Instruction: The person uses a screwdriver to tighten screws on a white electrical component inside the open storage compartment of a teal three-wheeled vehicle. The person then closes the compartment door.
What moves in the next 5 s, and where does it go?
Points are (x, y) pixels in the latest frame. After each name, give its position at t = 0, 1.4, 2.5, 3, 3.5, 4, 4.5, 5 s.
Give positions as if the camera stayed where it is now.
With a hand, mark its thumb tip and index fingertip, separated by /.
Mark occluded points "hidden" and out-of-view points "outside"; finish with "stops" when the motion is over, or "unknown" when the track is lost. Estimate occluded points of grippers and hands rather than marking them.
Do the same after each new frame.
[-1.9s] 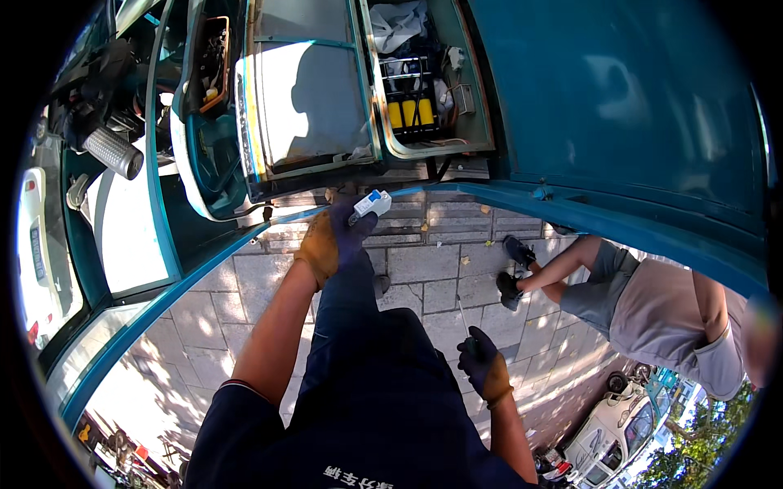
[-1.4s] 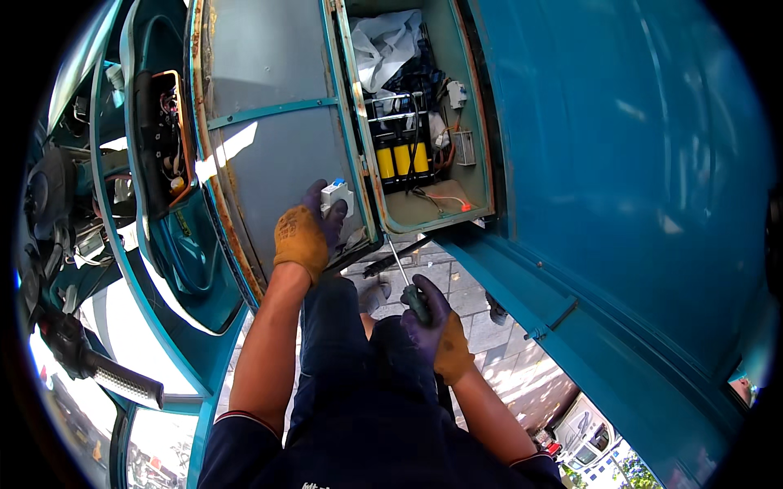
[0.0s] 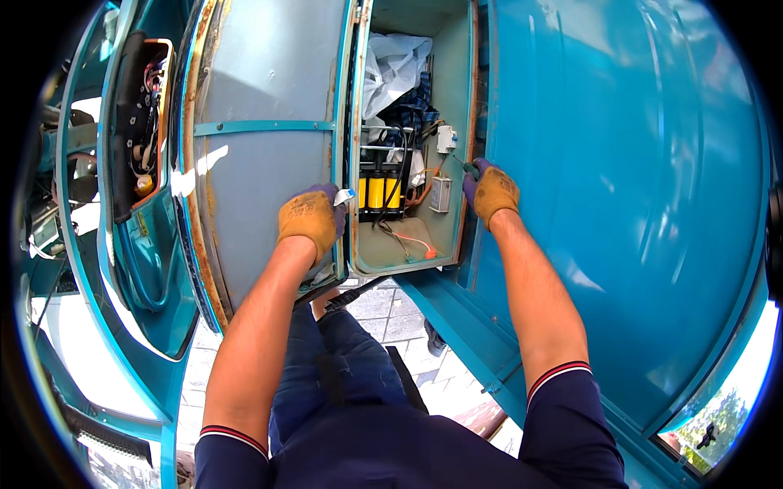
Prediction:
green-handled screwdriver: (467, 167) (466, 160) (467, 151) (465, 153) (463, 148) (470, 124) stops
left hand: (342, 207)/(334, 198) (348, 196)/(334, 195) (348, 190)/(336, 190) stops
right hand: (471, 175)/(478, 165) (475, 168)/(479, 168) (474, 150)/(479, 135) (475, 152)/(481, 132) (468, 146)/(471, 128) (476, 122)/(480, 112) (468, 122)/(469, 112) (473, 120)/(480, 118)

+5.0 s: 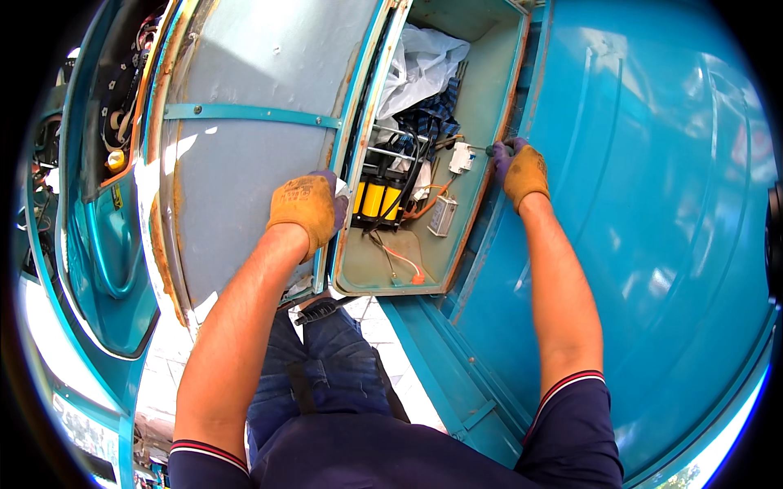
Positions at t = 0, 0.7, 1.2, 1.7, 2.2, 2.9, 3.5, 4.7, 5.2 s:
white circuit breaker with blue switch: (340, 188) (343, 192) (342, 190) (339, 189) (340, 189) (338, 189) (336, 194) (444, 201) (431, 195)
green-handled screwdriver: (492, 150) (490, 154) (493, 147) (492, 149) (490, 151) (491, 153) (482, 175) (435, 252) (433, 252)
left hand: (343, 198)/(328, 194) (342, 200)/(328, 194) (343, 199)/(329, 194) (342, 199)/(326, 192) (342, 199)/(327, 188) (339, 200)/(324, 183) (338, 202)/(321, 194) (449, 193)/(449, 190) (434, 189)/(431, 190)
right hand: (500, 147)/(507, 146) (491, 159)/(505, 162) (505, 133)/(514, 121) (503, 145)/(506, 134) (498, 144)/(501, 132) (496, 154)/(498, 135) (506, 164)/(503, 166) (454, 230)/(455, 231) (454, 229)/(453, 231)

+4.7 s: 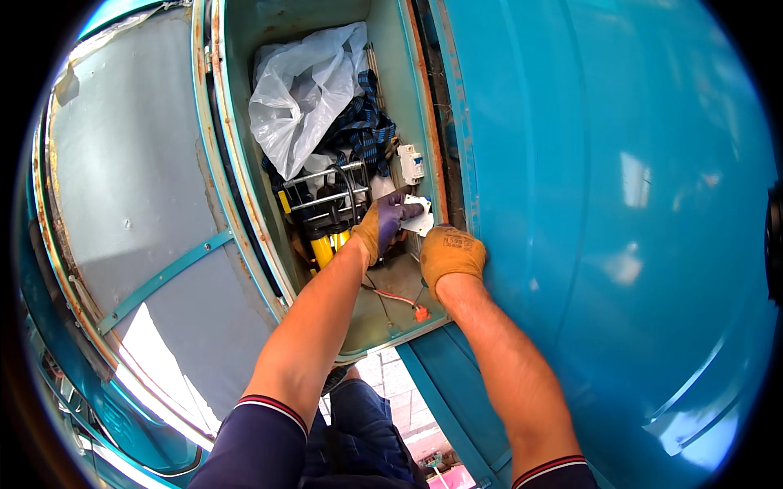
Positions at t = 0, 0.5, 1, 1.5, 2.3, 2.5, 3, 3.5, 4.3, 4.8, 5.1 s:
white circuit breaker with blue switch: (417, 215) (399, 215) (387, 229) (373, 229) (373, 230) (359, 228) (345, 204) (349, 206) (362, 200) stops
green-handled screwdriver: (425, 282) (423, 282) (427, 280) (411, 236) (387, 283) (379, 284) (377, 294) (377, 295) (377, 297) (377, 293) (412, 248)
orange and yellow wire bundle: (406, 219) (406, 219) (406, 219) (397, 228) (388, 218) (374, 218) (362, 222) (364, 224) (374, 224) (385, 224) (390, 239)
left hand: (417, 206)/(419, 199) (399, 209)/(399, 208) (388, 225)/(387, 219) (372, 224)/(372, 219) (369, 236)/(373, 223) (354, 226)/(362, 215) (336, 206)/(348, 188) (348, 207)/(357, 190) (366, 191)/(362, 182) (373, 207)/(378, 197) (367, 200)/(374, 196)
right hand: (436, 249)/(441, 247) (437, 248)/(438, 248) (442, 253)/(441, 248) (403, 250)/(414, 238) (381, 238)/(372, 222) (371, 235)/(364, 224) (368, 229)/(366, 228) (371, 231)/(366, 229) (373, 232)/(373, 228) (382, 236)/(383, 223) (436, 226)/(434, 199)

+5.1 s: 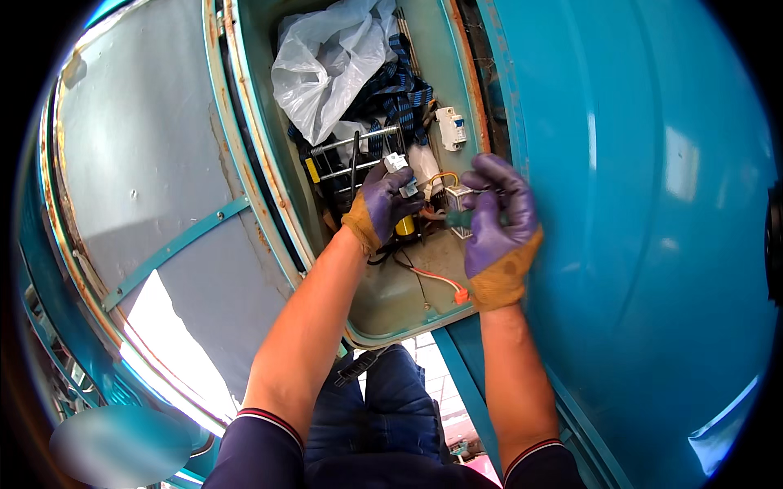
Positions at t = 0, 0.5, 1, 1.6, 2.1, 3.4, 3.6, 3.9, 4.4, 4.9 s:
white circuit breaker with blue switch: (400, 174) (405, 171) (407, 170) (409, 171) (407, 169) (413, 168) stops
green-handled screwdriver: (455, 219) (451, 198) (438, 203) (448, 208) (442, 204) (448, 210) (450, 213) (450, 215) (456, 208) (448, 224)
left hand: (404, 168)/(413, 165) (413, 170)/(414, 161) (418, 170)/(414, 158) (421, 169)/(417, 157) (421, 173)/(414, 158) (426, 172)/(413, 152) stops
right hand: (482, 194)/(480, 162) (487, 177)/(484, 144) (456, 200)/(462, 166) (452, 216)/(456, 170) (462, 211)/(458, 167) (463, 219)/(466, 177) (462, 223)/(465, 181) (465, 224)/(467, 183) (477, 218)/(479, 189) (465, 238)/(462, 195)

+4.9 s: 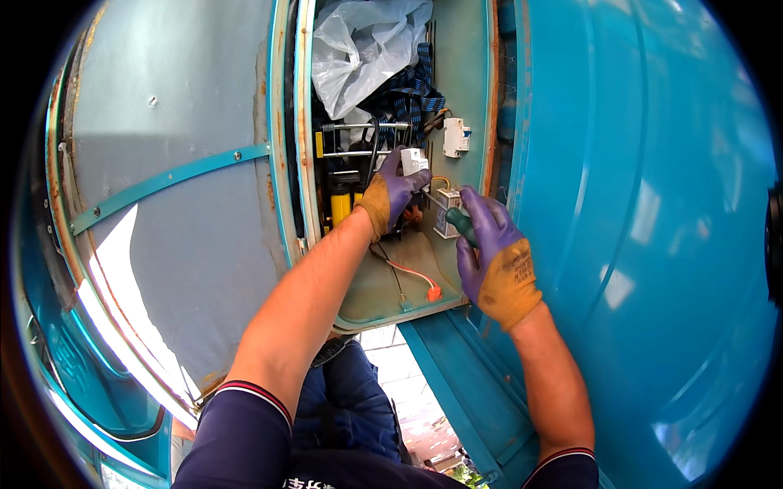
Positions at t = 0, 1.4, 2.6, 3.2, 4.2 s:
white circuit breaker with blue switch: (415, 165) (420, 168) (412, 159) (411, 160) (410, 187)
green-handled screwdriver: (453, 216) (462, 213) (452, 207) (451, 205) (440, 234)
left hand: (429, 173)/(412, 152) (430, 173)/(410, 150) (428, 172)/(405, 144) (424, 170)/(405, 144) (415, 144)/(411, 172)
right hand: (464, 233)/(471, 193) (475, 224)/(480, 194) (463, 220)/(469, 182) (465, 212)/(474, 181) (448, 249)/(457, 229)

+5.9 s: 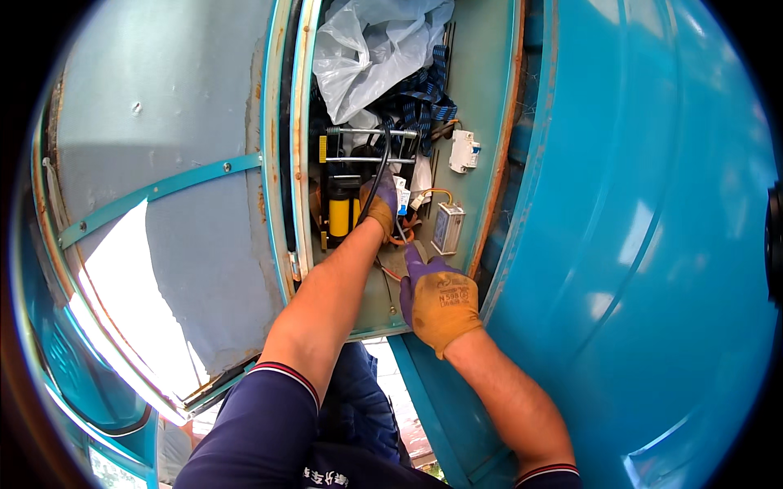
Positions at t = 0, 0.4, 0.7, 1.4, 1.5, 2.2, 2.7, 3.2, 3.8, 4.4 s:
white circuit breaker with blue switch: (401, 197) (399, 195) (401, 195) (386, 193) (387, 193) (398, 204) (410, 206) (414, 211) (424, 207) (412, 207)
green-handled screwdriver: (407, 246) (404, 241) (409, 253) (490, 205) (518, 181) (506, 151) (492, 144) (498, 153) (476, 173) (463, 186)
left hand: (380, 161)/(390, 180) (382, 160)/(393, 179) (382, 162)/(396, 183) (372, 163)/(390, 178) (368, 163)/(388, 176) (391, 163)/(408, 185) (399, 167)/(409, 189) (403, 171)/(416, 193) (405, 167)/(423, 190) (402, 165)/(426, 193)
right hand: (414, 277)/(421, 251) (410, 268)/(415, 247) (406, 263)/(412, 246) (494, 229)/(502, 211) (522, 204)/(529, 188) (516, 160)/(521, 144) (500, 154)/(501, 138) (507, 87)/(502, 66) (450, 118)/(450, 107) (424, 151)/(427, 157)

